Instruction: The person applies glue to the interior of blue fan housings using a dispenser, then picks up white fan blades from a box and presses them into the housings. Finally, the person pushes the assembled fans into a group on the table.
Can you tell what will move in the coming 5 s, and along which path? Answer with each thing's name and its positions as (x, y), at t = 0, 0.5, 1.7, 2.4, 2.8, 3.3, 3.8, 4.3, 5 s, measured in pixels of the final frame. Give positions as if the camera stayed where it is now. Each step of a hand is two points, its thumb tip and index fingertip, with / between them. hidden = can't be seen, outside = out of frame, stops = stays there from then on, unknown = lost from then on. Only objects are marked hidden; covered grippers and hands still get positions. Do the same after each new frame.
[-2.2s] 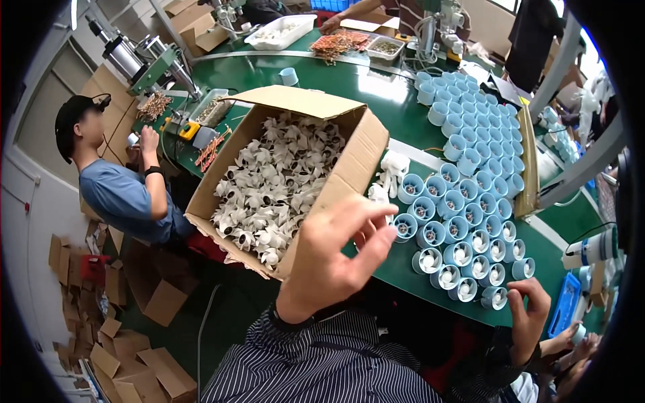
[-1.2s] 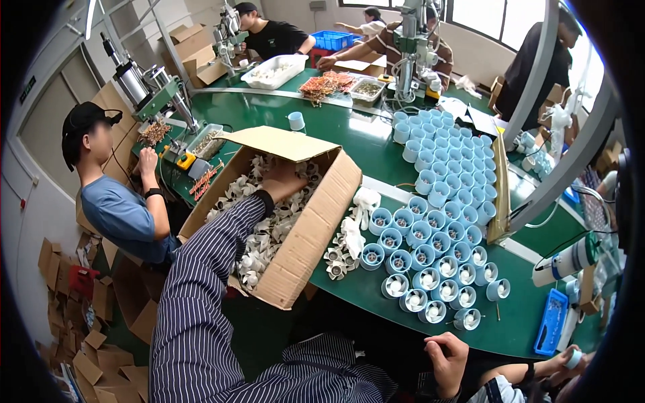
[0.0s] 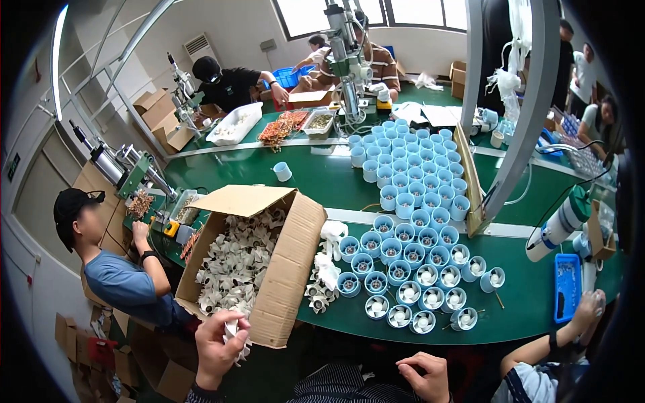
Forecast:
handful of white fan blades: (235, 335) (234, 312) (337, 354) (354, 341) (337, 325) (328, 322) (325, 315) (316, 313) (307, 328)
white fan blade: hidden hidden hidden (379, 337) (383, 279) (365, 278) stops
white fan blade: hidden hidden hidden hidden hidden hidden (342, 319) (337, 308) (340, 281)
left hand: (244, 330)/(239, 314) (248, 313)/(247, 295) (347, 344)/(361, 335) (364, 313)/(384, 325) (343, 302)/(359, 309) (338, 315)/(345, 308) (337, 318)/(339, 302) (323, 303)/(330, 290) (310, 310)/(325, 311)
right hand: (403, 366)/(402, 363) (368, 363)/(367, 361) (362, 357)/(364, 348) (375, 332)/(374, 325) (379, 275)/(381, 272) (359, 270)/(361, 268) (355, 274)/(357, 272) (332, 301)/(332, 294) (325, 274)/(327, 272)

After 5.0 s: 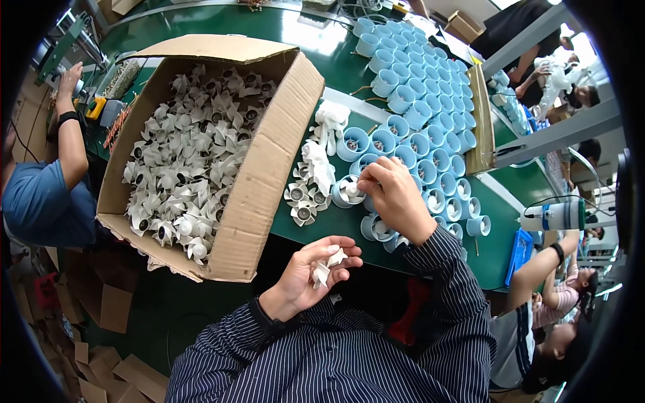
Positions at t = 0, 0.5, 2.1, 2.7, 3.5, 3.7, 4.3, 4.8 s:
handful of white fan blades: (326, 268) (341, 251) (381, 244) hidden hidden hidden hidden hidden
white fan blade: hidden (341, 246) (412, 188) stops
white fan blade: hidden hidden (361, 246) (365, 240) (367, 169) (376, 173) stops
left hand: (335, 240)/(351, 240) (360, 255)/(355, 229) (390, 263)/(390, 224) (388, 257)/(375, 213) (324, 316)/(330, 297) (308, 369)/(316, 346) (243, 189)/(261, 134) (277, 188)/(297, 147)
right hand: (362, 184)/(366, 182) (370, 212)/(367, 200) (422, 188)/(425, 187) (392, 248)/(395, 242) (377, 169)/(381, 167) (390, 181)/(394, 179) (463, 300)/(467, 292) (451, 313)/(451, 306)

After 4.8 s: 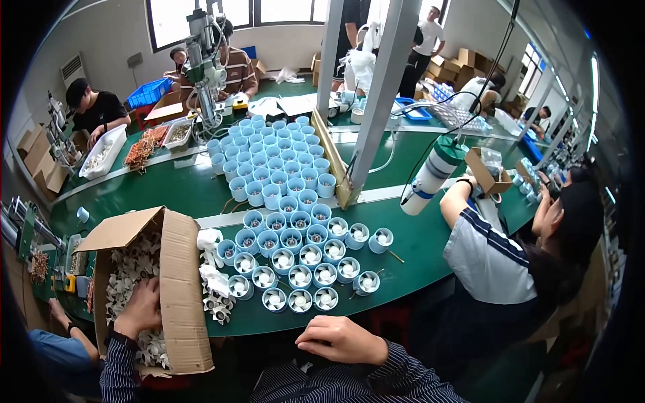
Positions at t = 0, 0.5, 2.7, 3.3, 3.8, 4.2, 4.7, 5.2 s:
handful of white fan blades: hidden hidden (122, 291) (210, 342) (230, 300) (225, 302) (243, 308) (254, 299)
white fan blade: hidden hidden hidden hidden (266, 281) (306, 232) (299, 235) (299, 237)
left hand: (172, 311)/(170, 284) (172, 299)/(170, 277) (123, 289)/(121, 278) (206, 336)/(198, 318) (228, 292)/(227, 280) (225, 295)/(229, 282) (247, 306)/(254, 292) (254, 291)/(263, 280)
right hand: (302, 348)/(301, 343) (307, 346)/(307, 343) (302, 359)/(298, 355) (237, 352)/(233, 345) (278, 281)/(279, 277) (313, 228)/(309, 236) (304, 230)/(308, 227) (304, 236)/(305, 232)

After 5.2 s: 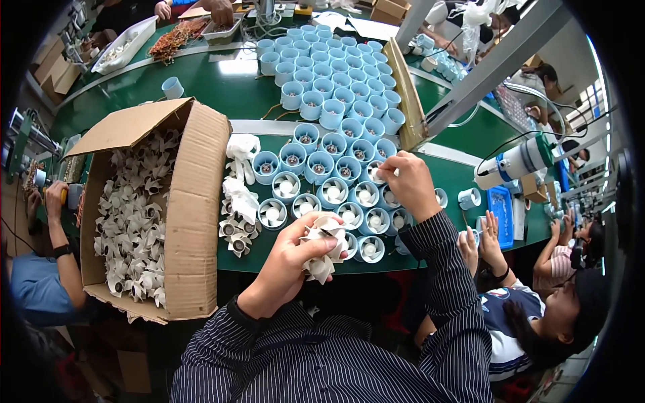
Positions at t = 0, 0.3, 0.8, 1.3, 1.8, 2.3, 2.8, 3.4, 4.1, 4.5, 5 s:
handful of white fan blades: (324, 248) (326, 247) (335, 257) (330, 258) (330, 257) (333, 254) (323, 248) (303, 253) (309, 259) stops
white fan blade: hidden hidden (346, 223) (388, 149) (389, 149) (386, 149) stops
white fan blade: hidden hidden hidden hidden hidden hidden (331, 226) (367, 159) (343, 168) stops
left hand: (332, 239)/(339, 223) (334, 241)/(341, 224) (349, 250)/(356, 231) (343, 254)/(352, 232) (340, 252)/(349, 231) (342, 250)/(351, 226) (336, 251)/(337, 207) (300, 222)/(320, 219) (296, 218)/(331, 226) (293, 210)/(332, 223) (309, 224)/(331, 225)
right hand: (382, 173)/(384, 170) (375, 185)/(380, 175) (368, 227)/(366, 222) (400, 146)/(401, 146) (396, 144)/(398, 144) (388, 156)/(391, 151) (340, 224)/(347, 221) (370, 159)/(368, 169) (347, 165)/(351, 163) (337, 184)/(345, 184) (342, 199)/(342, 211)

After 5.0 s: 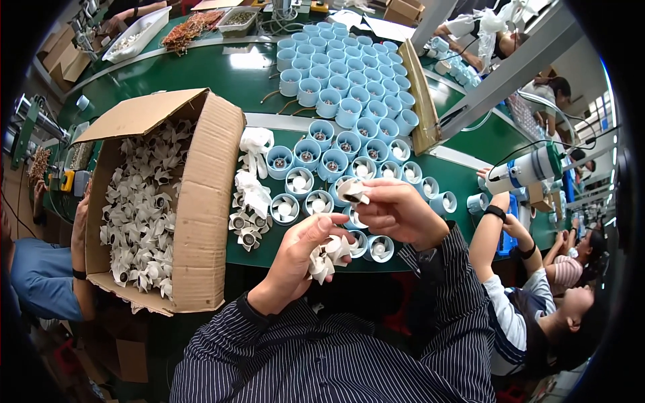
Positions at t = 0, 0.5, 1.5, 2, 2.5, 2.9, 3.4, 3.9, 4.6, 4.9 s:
handful of white fan blades: (328, 257) (316, 269) (302, 254) (306, 259) (312, 257) (311, 256) (307, 242) (302, 242) (277, 297) (270, 295)
white fan blade: (352, 190) (354, 171) (318, 243) (384, 167) (377, 147) (373, 149) stops
white fan blade: hidden hidden hidden hidden hidden hidden (327, 231) (338, 218) (316, 210) (256, 218)
left hand: (328, 219)/(348, 221) (322, 260)/(335, 241) (322, 259)/(318, 217) (321, 262)/(329, 226) (316, 259)/(328, 239) (314, 256)/(325, 234) (309, 243)/(326, 213) (317, 240)/(329, 207) (272, 275)/(285, 276) (259, 279)/(274, 278)
right hand: (360, 196)/(360, 207) (355, 162)/(356, 170) (330, 249)/(324, 241) (382, 171)/(382, 172) (387, 139)/(391, 140) (381, 143)/(381, 143) (354, 194)/(360, 191) (345, 206)/(344, 202) (295, 212)/(298, 211) (235, 221)/(236, 214)

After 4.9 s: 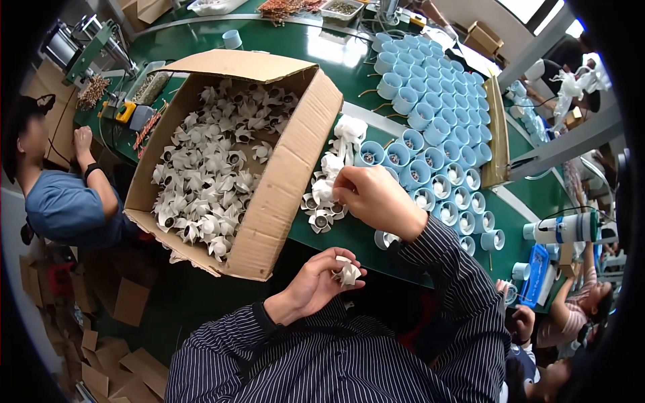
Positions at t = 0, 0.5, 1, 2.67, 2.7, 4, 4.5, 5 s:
handful of white fan blades: (346, 272) (360, 253) (391, 262) hidden hidden hidden hidden hidden
white fan blade: (347, 272) (362, 246) (412, 220) hidden hidden hidden hidden (478, 171)
white fan blade: hidden hidden (393, 261) (388, 231) (389, 230) (441, 155) (441, 161) (456, 179)
left hand: (342, 255)/(354, 257) (377, 255)/(381, 235) (414, 239)/(415, 238) (393, 243)/(391, 214) (393, 241)/(391, 212) (339, 248)/(353, 248) (207, 260)/(216, 238) (181, 167)/(171, 132)
right hand: (340, 193)/(342, 187) (394, 243)/(390, 234) (427, 222)/(430, 215) (454, 153)/(457, 147) (453, 157)/(455, 150) (449, 151)/(452, 151) (443, 163)/(444, 159) (479, 196)/(481, 192)

